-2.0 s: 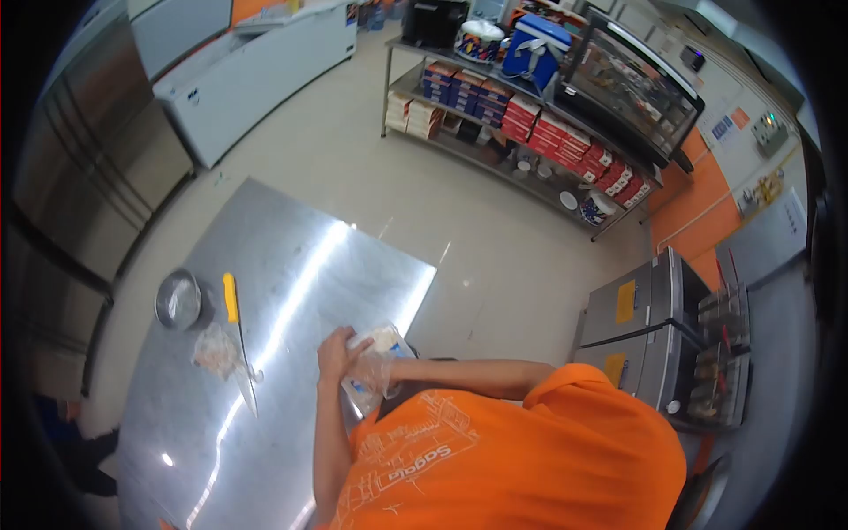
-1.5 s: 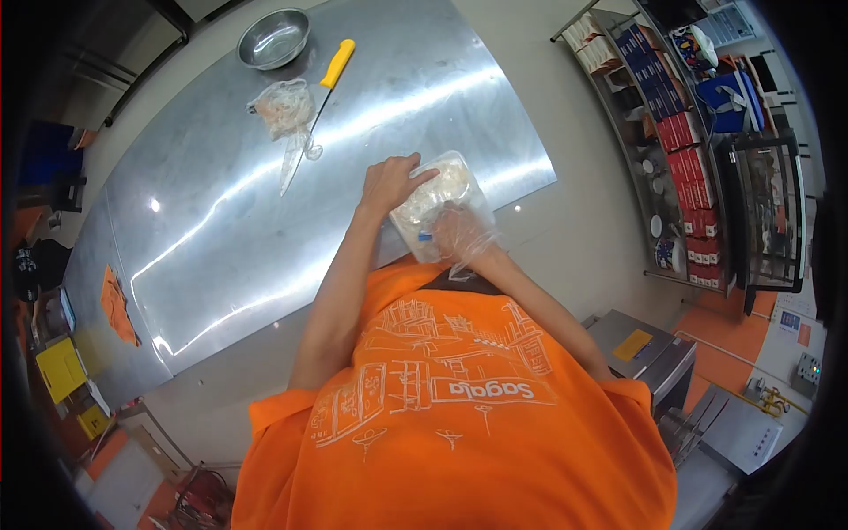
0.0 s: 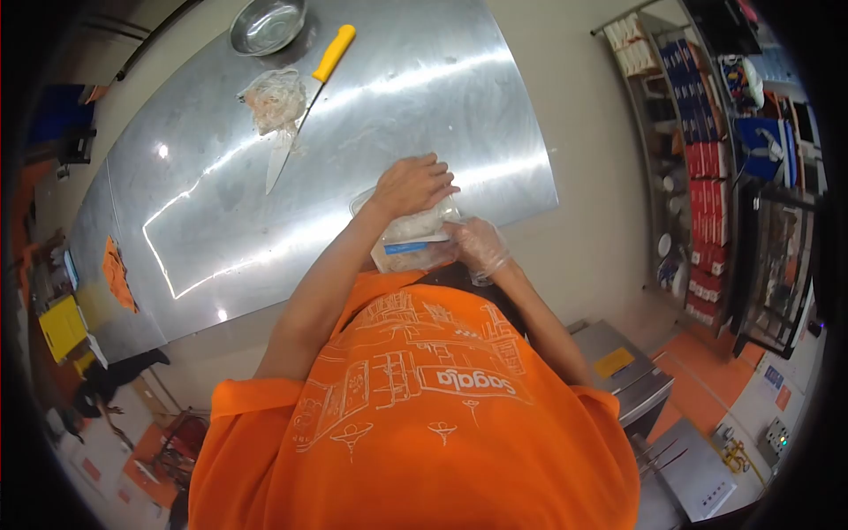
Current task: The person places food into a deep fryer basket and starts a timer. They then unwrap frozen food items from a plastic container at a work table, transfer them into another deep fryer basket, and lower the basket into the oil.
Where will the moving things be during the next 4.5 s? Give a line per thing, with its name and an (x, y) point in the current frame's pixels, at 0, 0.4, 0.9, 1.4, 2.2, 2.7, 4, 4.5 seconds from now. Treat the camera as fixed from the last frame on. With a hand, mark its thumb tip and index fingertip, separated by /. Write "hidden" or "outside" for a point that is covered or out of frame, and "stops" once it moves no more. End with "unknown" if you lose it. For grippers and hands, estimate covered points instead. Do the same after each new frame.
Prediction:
clear plastic food container: (408, 228) (412, 237) (427, 174) (413, 151) (410, 140) (407, 133) (407, 113) (431, 126)
clear plastic lid: (408, 223) (413, 234) (427, 172) (413, 148) (410, 137) (407, 131) (407, 111) (431, 124)
white paper label with tape: (415, 244) (420, 265) (434, 201) (429, 196) (410, 199) (398, 187) (395, 178) (376, 181)
left hand: (454, 187)/(442, 182) (449, 188)/(436, 184) (460, 177)/(451, 141) (409, 211)/(406, 193) (381, 205)/(386, 192) (375, 188)/(374, 179) (363, 175)/(368, 165) (335, 177)/(317, 178)
right hand: (442, 244)/(444, 230) (454, 267)/(453, 254) (469, 181)/(461, 173) (461, 200)/(451, 180) (443, 200)/(441, 190) (427, 190)/(432, 177) (411, 175)/(427, 164) (402, 181)/(407, 167)

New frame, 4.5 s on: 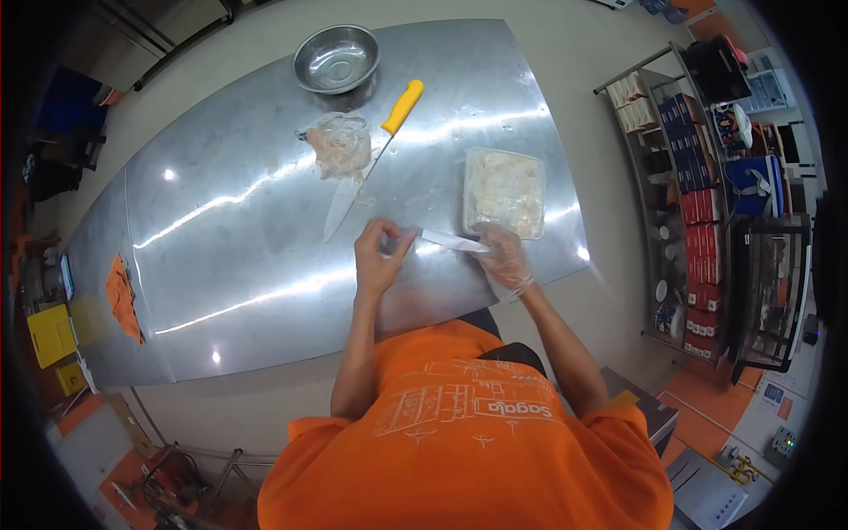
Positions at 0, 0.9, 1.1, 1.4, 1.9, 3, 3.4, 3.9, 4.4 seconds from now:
clear plastic food container: (505, 193) (534, 221) (524, 216) (545, 202) (496, 211) (488, 223) (483, 223) (492, 226) (493, 226)
clear plastic lid: (505, 192) (535, 219) (526, 213) (546, 200) (496, 210) (488, 221) (483, 222) (492, 224) (493, 225)
white paper label with tape: (453, 241) (558, 248) (548, 251) (580, 245) (569, 212) (307, 214) (338, 225) stops
left hand: (417, 234)/(400, 234) (531, 247)/(548, 193) (516, 272)/(548, 234) (536, 241)/(547, 231) (476, 261)/(490, 249) (325, 201)/(313, 206) (386, 204)/(336, 200) (497, 252)/(486, 188) (497, 250)/(475, 185)
right hand: (474, 243)/(480, 230) (553, 250)/(540, 259) (568, 250)/(559, 261) (586, 246)/(576, 258) (592, 232)/(600, 227) (524, 240)/(529, 214) (519, 229)/(524, 225) (512, 231)/(516, 229) (540, 233)/(537, 236)

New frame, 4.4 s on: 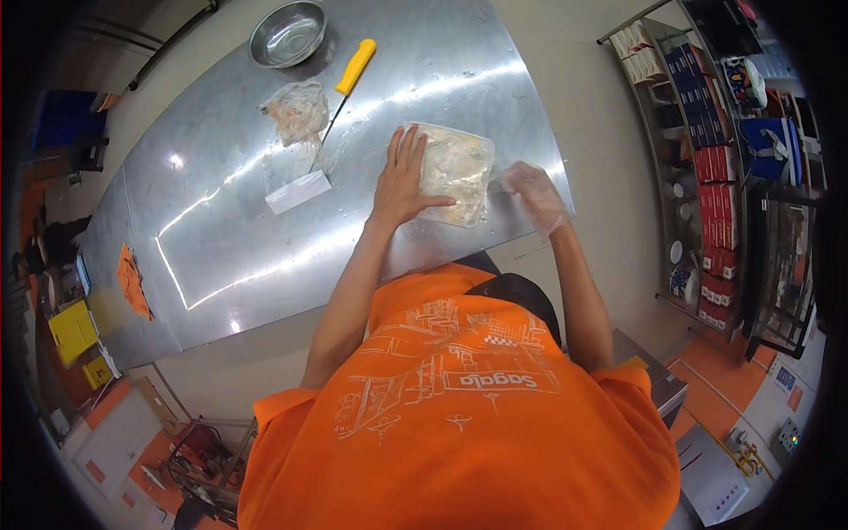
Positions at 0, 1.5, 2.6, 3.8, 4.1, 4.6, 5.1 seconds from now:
clear plastic food container: (448, 175) (420, 210) (425, 248) (444, 227) (455, 232) (449, 210) (446, 213)
clear plastic lid: (448, 174) (429, 207) (434, 245) (450, 224) (458, 231) (446, 227) (361, 171)
left hand: (453, 200)/(422, 133) (391, 224)/(380, 220) (401, 209)/(408, 199) (397, 243)/(394, 222) (411, 257)/(408, 245) (403, 240)/(402, 236) (353, 229)/(378, 225)
right hand: (500, 179)/(500, 183) (379, 173)/(402, 156) (395, 219)/(399, 208) (474, 236)/(473, 231) (485, 241)/(487, 241) (452, 260)/(464, 216) (478, 234)/(482, 214)

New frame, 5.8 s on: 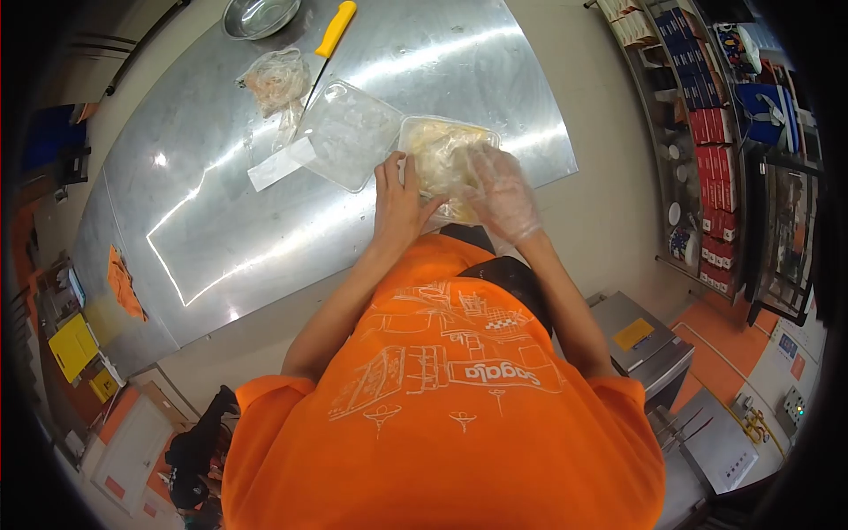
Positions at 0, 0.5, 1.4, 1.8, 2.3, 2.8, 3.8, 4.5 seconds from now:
clear plastic food wrap: (447, 166) (447, 200) (438, 199) (443, 199) (428, 191) (423, 194) (424, 184) (426, 181)
left hand: (443, 193)/(421, 154) (433, 222)/(429, 201) (430, 202)/(427, 170) (429, 183)/(429, 176) (366, 166)/(368, 158) (383, 184)/(374, 174) (375, 163)/(375, 173) (402, 162)/(383, 155)
right hand: (464, 180)/(476, 158) (469, 223)/(465, 213) (479, 171)/(487, 175) (469, 199)/(470, 208) (422, 184)/(422, 158) (407, 194)/(414, 168) (437, 168)/(417, 138) (422, 158)/(427, 128)

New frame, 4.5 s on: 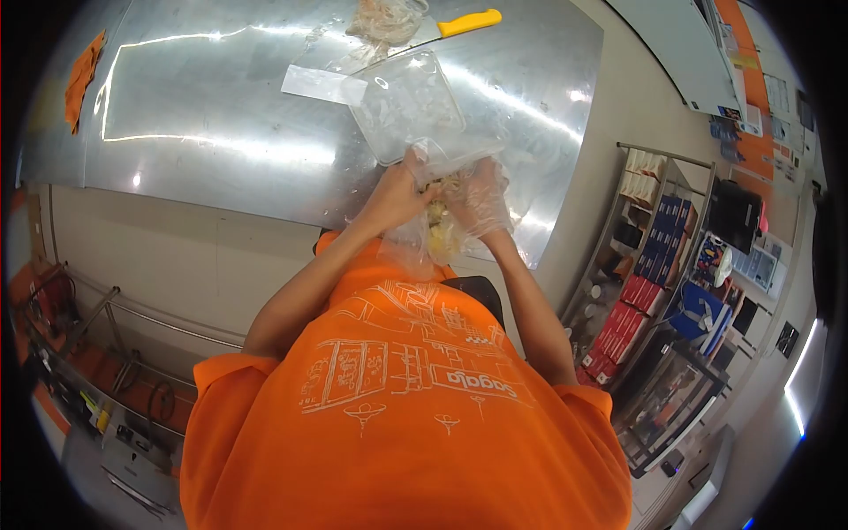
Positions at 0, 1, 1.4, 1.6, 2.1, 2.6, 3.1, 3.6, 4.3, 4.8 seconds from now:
clear plastic food container: (450, 215) (468, 205) (468, 208) (470, 207) (468, 208) (467, 198) (462, 203) (462, 208) stops
clear plastic food wrap: (440, 205) (465, 202) (459, 211) (462, 210) (466, 205) (461, 200) (456, 199) (452, 200) (456, 200) (459, 198)
left hand: (436, 177)/(424, 158) (431, 185)/(458, 167) (434, 173)/(446, 157) (437, 166)/(445, 155) (441, 171)/(448, 159) (467, 150)/(460, 145) (453, 130)/(440, 135) (458, 173)/(443, 144) (457, 171)/(444, 145) (461, 171)/(455, 148)
right hand: (447, 184)/(469, 163) (497, 242)/(483, 214) (498, 259)/(491, 247) (496, 263)/(492, 250) (496, 221)/(509, 206) (496, 190)/(504, 174) (480, 164)/(483, 150) (474, 165)/(478, 147) (472, 168)/(475, 151) (473, 184)/(481, 149)

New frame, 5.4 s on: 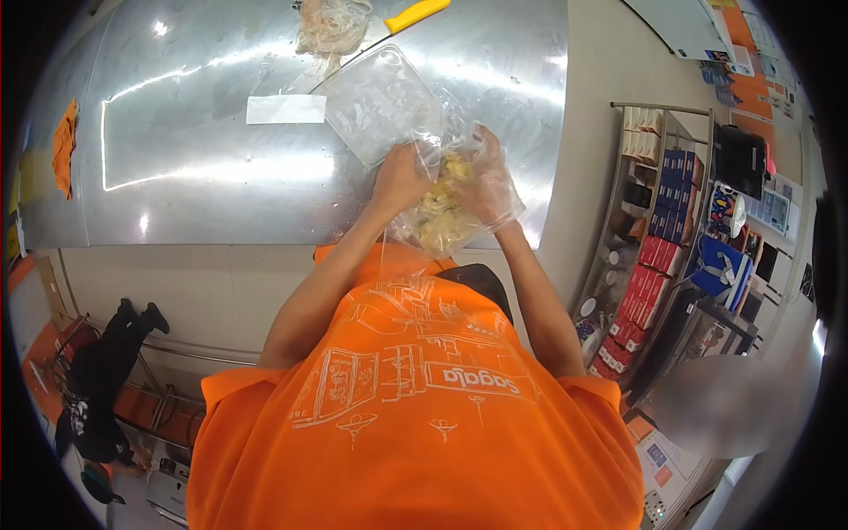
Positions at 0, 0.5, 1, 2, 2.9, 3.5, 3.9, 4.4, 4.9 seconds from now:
handful of yellow frozen food pieces: (457, 167) (465, 155) (505, 164) (453, 462) (531, 485) (524, 472) (511, 460) (491, 455) (477, 456)
wire fryer basket with red handle: hidden hidden hidden (494, 463) (535, 491) (524, 477) (513, 468) (493, 455) (482, 455)
left hand: (435, 166)/(426, 146) (443, 161)/(428, 138) (446, 166)/(450, 134) (600, 39)/(602, 21) (535, 241)/(536, 229) (523, 264)/(523, 260) (533, 255)/(532, 246) (535, 247)/(534, 239) (508, 232)/(507, 225)
right hand: (450, 167)/(464, 138) (456, 156)/(473, 135) (494, 157)/(513, 149) (460, 473)/(456, 472) (538, 463)/(538, 452) (533, 452)/(533, 441) (515, 441)/(516, 431) (505, 415)/(508, 410) (507, 415)/(510, 408)

